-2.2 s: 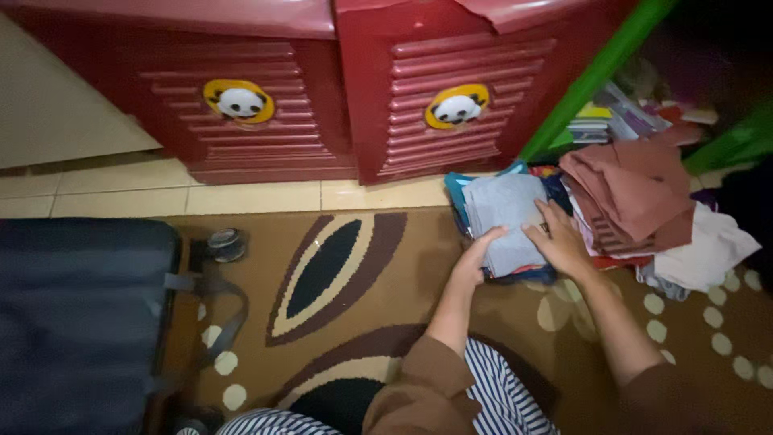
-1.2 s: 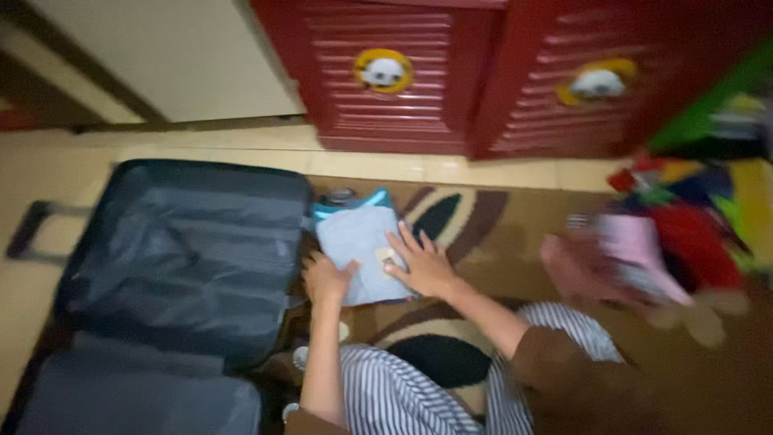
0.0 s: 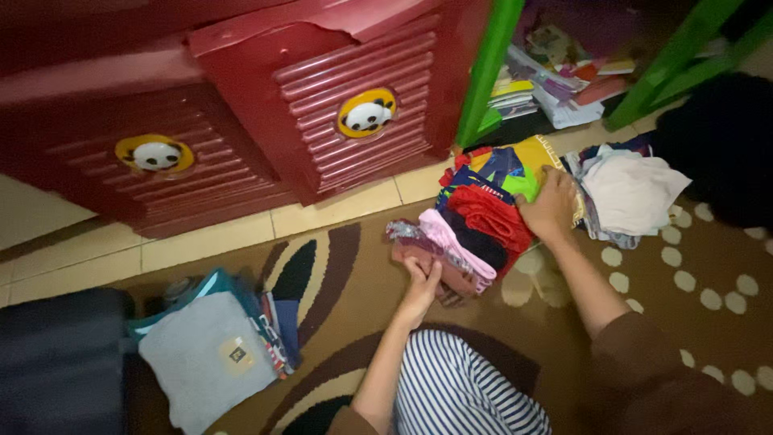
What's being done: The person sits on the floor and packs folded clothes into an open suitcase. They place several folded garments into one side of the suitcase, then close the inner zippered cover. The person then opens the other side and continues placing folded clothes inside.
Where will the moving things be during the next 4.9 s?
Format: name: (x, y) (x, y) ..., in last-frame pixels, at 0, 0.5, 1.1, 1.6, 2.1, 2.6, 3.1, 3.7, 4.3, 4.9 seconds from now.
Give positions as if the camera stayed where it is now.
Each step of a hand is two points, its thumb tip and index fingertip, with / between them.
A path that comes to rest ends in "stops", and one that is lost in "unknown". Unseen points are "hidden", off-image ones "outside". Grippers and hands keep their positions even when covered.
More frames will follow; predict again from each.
clothes stack with dusty pink top: (459, 236) (458, 236) (294, 290) (308, 297) stops
clothes stack with yellow top: (531, 169) (531, 169) (531, 169) (531, 169) (531, 201) (419, 240) (393, 252) (398, 265) stops
clothes stack with white top: (628, 191) (628, 191) (628, 191) (628, 191) (628, 191) (628, 191) (628, 191) (638, 202) (516, 210) (469, 241)
left hand: (439, 260)/(424, 256) (421, 241)/(432, 238) (333, 287)/(287, 269) (404, 259)/(368, 243) (526, 217)/(484, 236) (405, 258)/(402, 258) (441, 251)/(379, 239) (600, 232)/(560, 228) (496, 216)/(481, 208) (413, 267)/(395, 249)
right hand: (517, 194)/(542, 169) (475, 221)/(477, 210) (351, 275)/(340, 284) (472, 225)/(475, 206) (559, 202)/(571, 181) (446, 251)/(460, 224) (506, 211)/(527, 192) (659, 197)/(677, 190) (536, 210)/(528, 201) (487, 245)/(525, 204)

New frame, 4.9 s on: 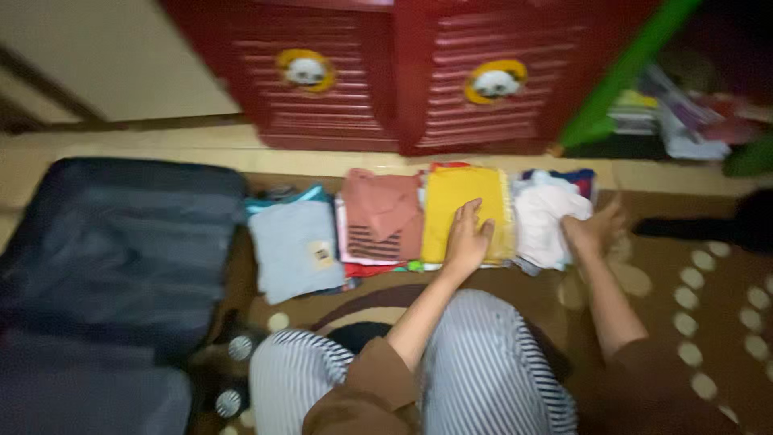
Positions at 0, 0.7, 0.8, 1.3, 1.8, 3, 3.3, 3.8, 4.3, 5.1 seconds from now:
light gray folded garment with patch: (296, 248) (296, 248) (296, 248) (301, 258) (305, 242) (130, 215) (122, 267) (150, 283) (104, 285) (104, 302)
clothes stack with white top: (550, 220) (555, 240) stops
left hand: (490, 225)/(477, 204) (313, 276)/(304, 272) (316, 273)/(311, 267) (311, 285)/(302, 263) (231, 322)/(218, 307) (146, 239)/(148, 221) (121, 293)/(124, 272) (161, 299)/(127, 313) (149, 294)/(114, 292) (203, 257)/(166, 257)
right hand: (568, 229)/(623, 199) (316, 309)/(285, 265) (318, 311)/(292, 265) (311, 258)/(319, 246) (302, 212)/(309, 205) (173, 215)/(133, 207) (148, 237)/(155, 248) (179, 271)/(163, 252) (154, 281)/(123, 265) (193, 246)/(151, 229)

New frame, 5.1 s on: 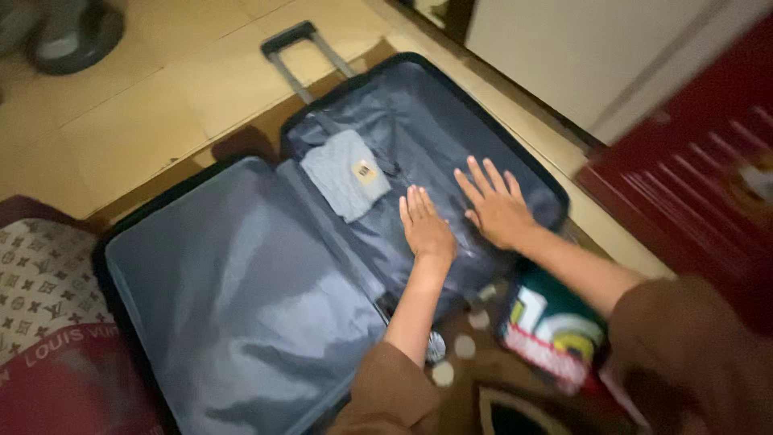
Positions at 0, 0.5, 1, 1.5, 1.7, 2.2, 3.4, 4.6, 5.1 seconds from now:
teal Bumblebee shirt: (556, 326) (556, 326) (556, 326) (556, 326) (556, 326) (571, 298) (384, 160) (341, 166) (341, 166)
gray suitcase strap with buckle: (389, 167) (389, 167) (389, 167) (389, 167) (389, 167) (389, 167) hidden (402, 149) outside
left hand: (446, 219)/(420, 190) (532, 348)/(508, 298) (548, 324)/(536, 290) (510, 299)/(506, 260) (500, 299)/(484, 265) (541, 266)/(551, 276) (362, 245)/(344, 218) stops
right hand: (468, 214)/(457, 171) (530, 361)/(525, 307) (519, 337)/(526, 294) (511, 347)/(499, 309) (528, 336)/(507, 293) (573, 355)/(566, 308) (398, 156)/(395, 116) (395, 147)/(401, 141) (356, 8)/outside

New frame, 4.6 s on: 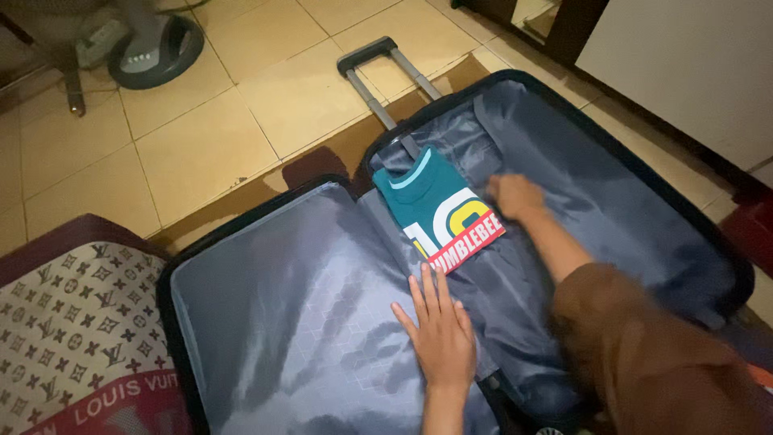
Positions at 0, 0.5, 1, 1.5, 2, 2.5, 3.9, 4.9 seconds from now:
teal Bumblebee shirt: (437, 211) (437, 211) (437, 211) (426, 203) (430, 185) (426, 186) (416, 191) (416, 191)
blue cartoon shirt with orange collar: outside outside outside outside outside outside (719, 412) (734, 416)
gray suitcase strap with buckle: (493, 187) (452, 10) hidden hidden hidden hidden hidden hidden
left hand: (457, 304)/(434, 269) (463, 303)/(439, 269) (457, 300)/(435, 269) (454, 217)/(416, 194) (459, 189)/(404, 160) (474, 239)/(461, 186) (676, 424)/(672, 405) outside/(631, 427)
right hand: (486, 186)/(490, 178) (468, 35)/(475, 13) (553, 260)/(547, 210) (643, 412)/(659, 355) (610, 394)/(620, 337) (613, 398)/(622, 340) outside/(699, 404) outside/(736, 421)

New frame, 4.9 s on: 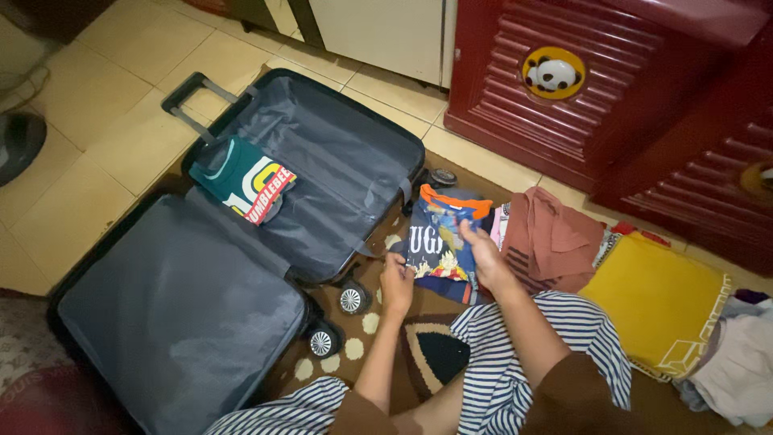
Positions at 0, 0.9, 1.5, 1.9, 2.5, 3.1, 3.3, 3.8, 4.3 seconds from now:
blue cartoon shirt with orange collar: (457, 227) (517, 199) (406, 260) (349, 247) (292, 162) (286, 179) (280, 182) (285, 181) (271, 185)
left hand: (411, 268)/(402, 260) (462, 265)/(429, 221) (370, 242)/(382, 242) (289, 243)/(320, 233) (250, 248)/(216, 238) (264, 236)/(234, 228) stops
right hand: (466, 222)/(451, 228) (554, 191)/(528, 180) (395, 271)/(379, 234) (366, 252)/(358, 240) (274, 157)/(264, 139) (296, 170)/(280, 157) (288, 168)/(272, 152) (231, 197)/(211, 184) (229, 195)/(218, 184)

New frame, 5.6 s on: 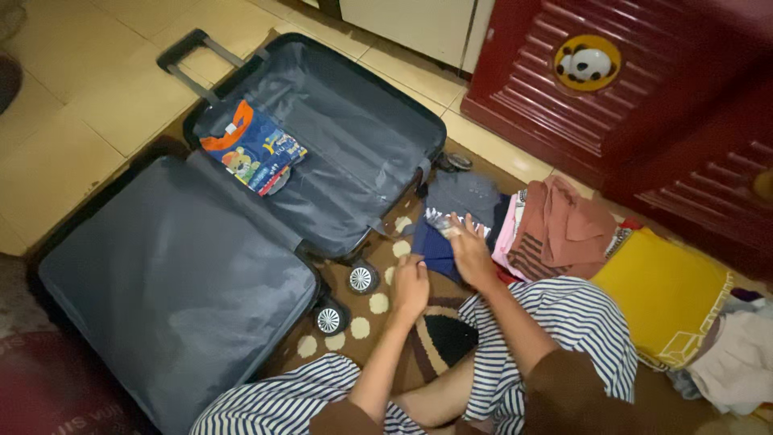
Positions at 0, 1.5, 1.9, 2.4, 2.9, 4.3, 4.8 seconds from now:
dark gray anime print shirt: (461, 205) (433, 217) (406, 230) (290, 136) (261, 140) (259, 146) (259, 146)
navy folded garment: (435, 251) (435, 251) (435, 251) (435, 251) (435, 251) (435, 251) (465, 225)
left hand: (421, 263)/(421, 257) (359, 213)/(410, 190) (327, 220)/(374, 227) (252, 165)/(240, 144) (260, 172)/(246, 161) (261, 165)/(239, 145) (432, 229)/(435, 226)
right hand: (452, 240)/(454, 226) (498, 199)/(483, 195) (426, 226)/(414, 199) (309, 124)/(286, 104) (289, 143)/(281, 119) (299, 193)/(283, 157) (468, 244)/(474, 209)

